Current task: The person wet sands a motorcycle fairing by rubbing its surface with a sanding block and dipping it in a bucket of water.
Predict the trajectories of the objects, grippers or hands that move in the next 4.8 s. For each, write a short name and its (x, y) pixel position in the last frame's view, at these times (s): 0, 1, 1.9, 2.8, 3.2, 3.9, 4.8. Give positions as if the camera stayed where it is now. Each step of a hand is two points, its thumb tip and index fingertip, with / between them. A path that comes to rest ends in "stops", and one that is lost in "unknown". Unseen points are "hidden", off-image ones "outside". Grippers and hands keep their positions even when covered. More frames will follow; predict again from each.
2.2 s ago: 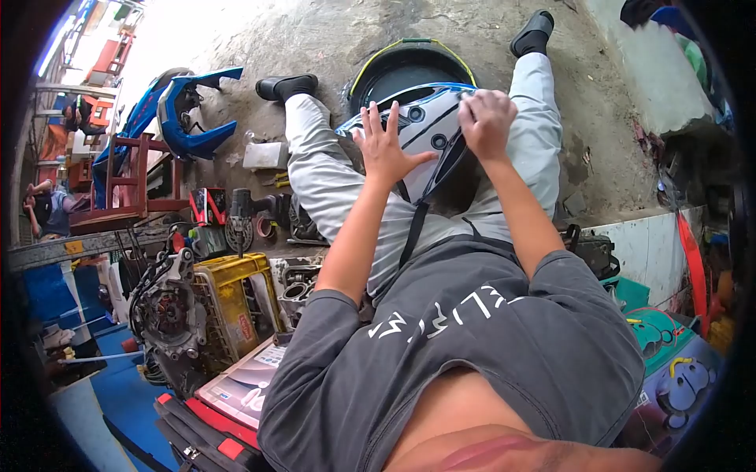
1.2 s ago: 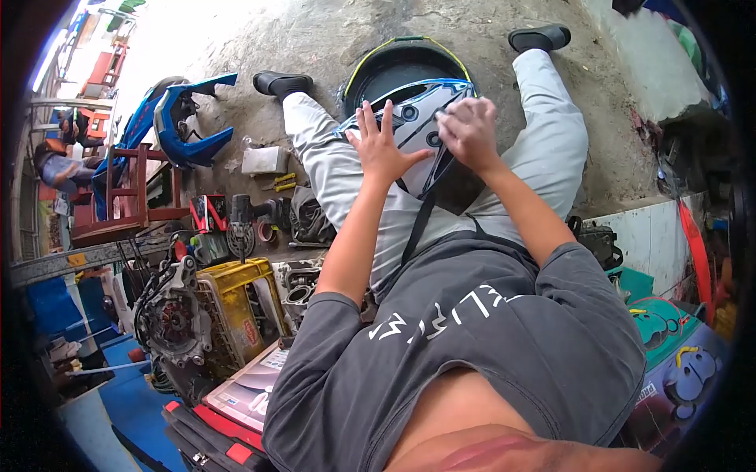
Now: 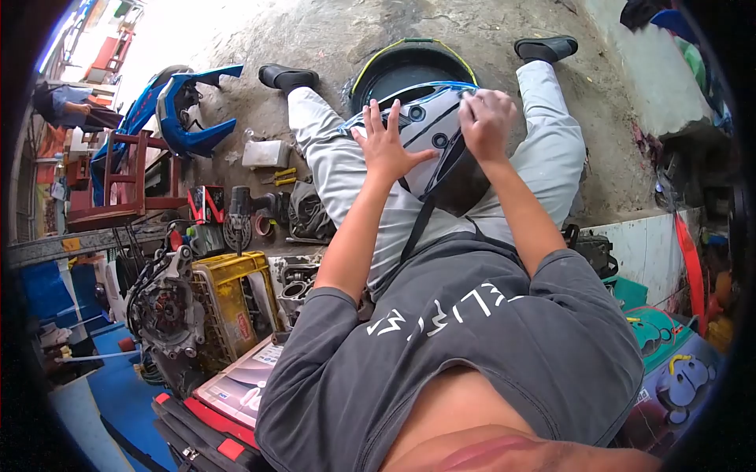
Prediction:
right hand: (462, 104)/(464, 95) (450, 126)/(450, 115) (466, 105)/(468, 97) (471, 113)/(466, 100) (469, 101)/(472, 91) (459, 114)/(458, 106) (468, 98)/(467, 91)

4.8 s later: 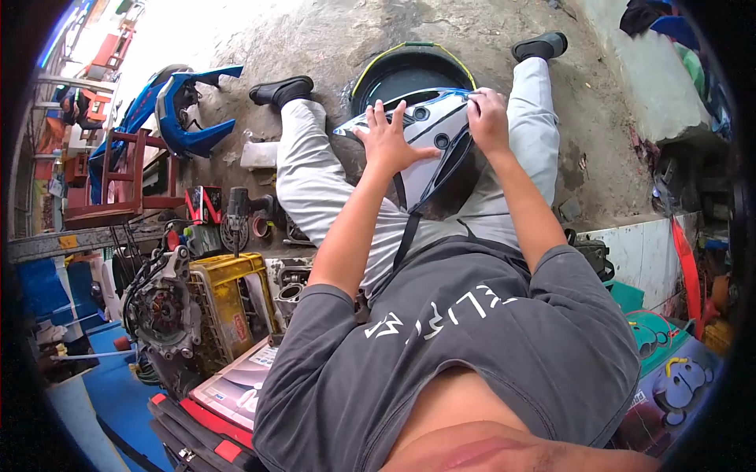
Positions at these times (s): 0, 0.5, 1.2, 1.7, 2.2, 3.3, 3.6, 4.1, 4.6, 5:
small dark sanding block: (474, 101) (459, 119) (460, 126) (468, 121) (454, 128) (467, 117) (469, 114) (451, 122) (465, 114) (461, 122)
right hand: (467, 103)/(466, 96) (456, 120)/(455, 116) (457, 127)/(457, 122) (462, 127)/(461, 121) (456, 131)/(454, 124) (464, 122)/(463, 114) (466, 116)/(463, 110) (452, 131)/(447, 124) (463, 118)/(460, 110) (459, 128)/(455, 119)

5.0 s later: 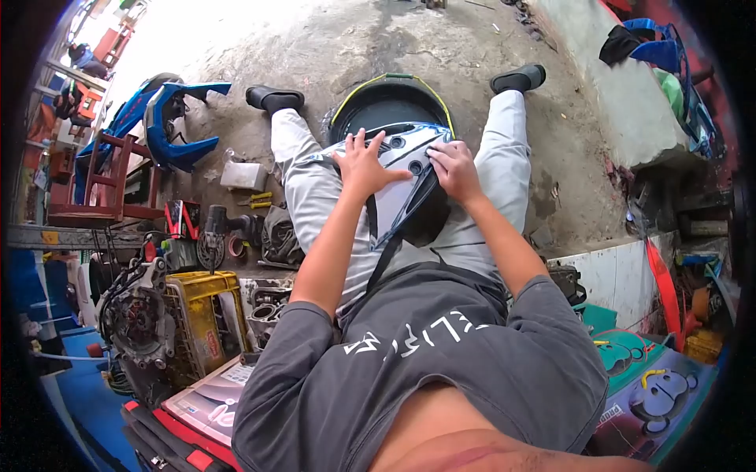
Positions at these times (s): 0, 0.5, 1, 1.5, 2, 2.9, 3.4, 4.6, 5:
left hand: (409, 179)/(379, 132) (408, 179)/(379, 133) (409, 177)/(379, 132) (408, 178)/(378, 132) (408, 177)/(379, 132) (407, 177)/(379, 133) (407, 176)/(379, 132) (407, 175)/(379, 133) (403, 162)/(374, 127)

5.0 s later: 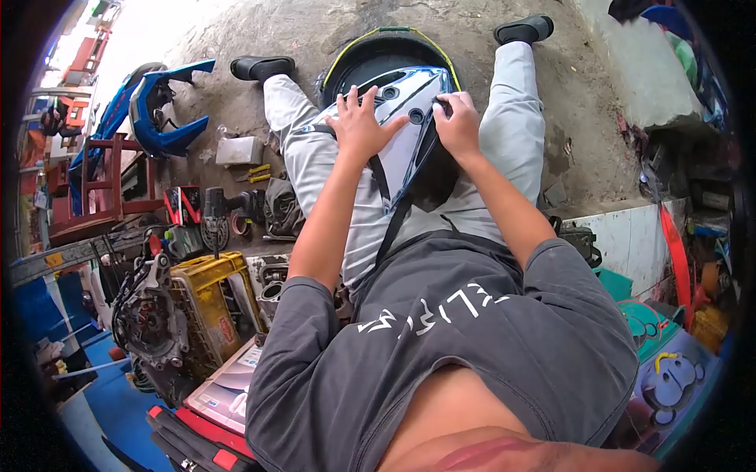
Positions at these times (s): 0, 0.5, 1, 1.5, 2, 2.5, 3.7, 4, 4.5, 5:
white and blue motorcycle fairing: (399, 116) (391, 106) (393, 106) (399, 105) (397, 101) (398, 103) (397, 94) (396, 92) (399, 92) (405, 91)
small dark sanding block: (443, 106) (423, 87) (427, 86) (437, 86) (435, 88) (438, 86) (437, 86) (441, 83) (447, 81) (447, 76)
left hand: (406, 121)/(371, 86) (401, 115)/(374, 83) (397, 96)/(384, 84) (402, 87)/(394, 86) (406, 79)/(411, 88) (397, 87)/(394, 92) (388, 111)/(381, 82) (381, 95)/(367, 83) (406, 112)/(399, 88) (429, 126)/(425, 100)
right hand: (437, 106)/(441, 98) (420, 91)/(421, 85) (425, 88)/(426, 84) (434, 86)/(434, 80) (434, 86)/(434, 83) (436, 83)/(435, 79) (433, 84)/(432, 80) (438, 83)/(436, 77) (446, 81)/(442, 75) (449, 78)/(445, 74)

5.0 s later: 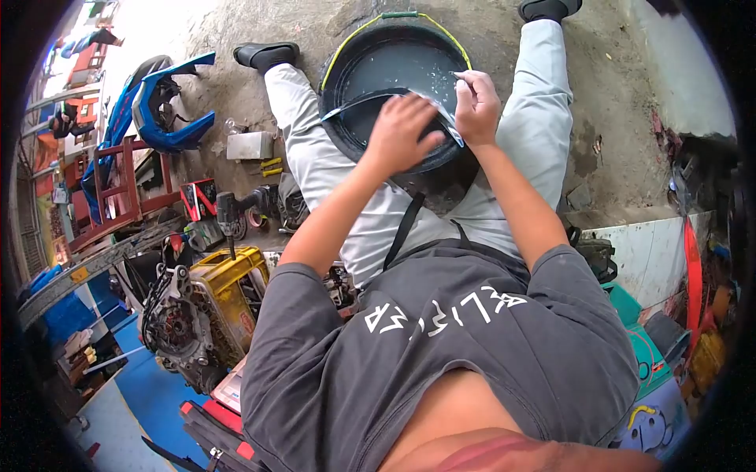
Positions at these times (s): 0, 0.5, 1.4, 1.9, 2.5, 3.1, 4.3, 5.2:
white and blue motorcycle fairing: (411, 96) (415, 99) (411, 97) (411, 95) (407, 95) (409, 96) (418, 106) (418, 113)
left hand: (439, 136)/(435, 106) (416, 129)/(408, 91) (430, 135)/(423, 102) (421, 117)/(398, 89) (390, 125)/(360, 97) (379, 71)/(372, 76) (429, 102)/(419, 113) (445, 116)/(432, 112)

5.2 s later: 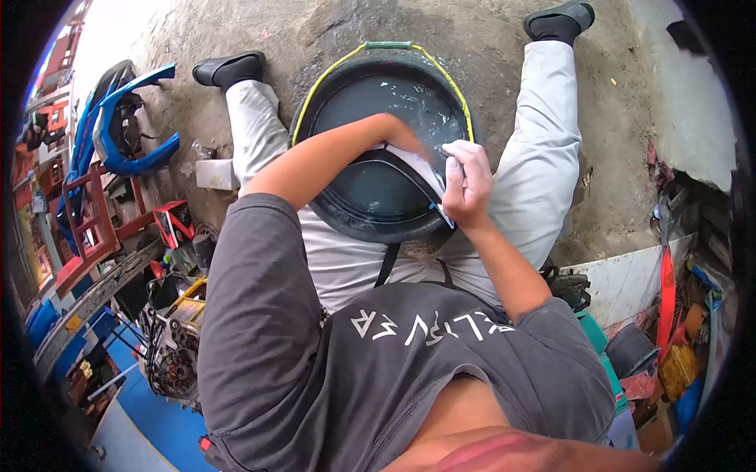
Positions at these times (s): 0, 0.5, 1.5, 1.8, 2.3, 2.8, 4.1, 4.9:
white and blue motorcycle fairing: (402, 156) (400, 155) (395, 139) (390, 155) (381, 149) (383, 145) (376, 194) (375, 188)
small dark sanding block: (445, 150) (450, 153) (444, 148) (447, 147) hidden hidden (405, 211) (397, 158)
left hand: (432, 166)/(417, 150) (430, 168)/(409, 145) (407, 129)/(391, 126) (393, 146)/(384, 132) (377, 157)/(364, 147) (378, 156)/(366, 141) (371, 236)/(341, 169) (381, 231)/(350, 176)
right hand: (451, 158)/(447, 147) (457, 161)/(451, 149) (449, 155)/(445, 146) (448, 154)/(444, 143) (434, 131)/(433, 127) (434, 133)/(434, 130) (411, 219)/(405, 206) (391, 176)/(392, 163)

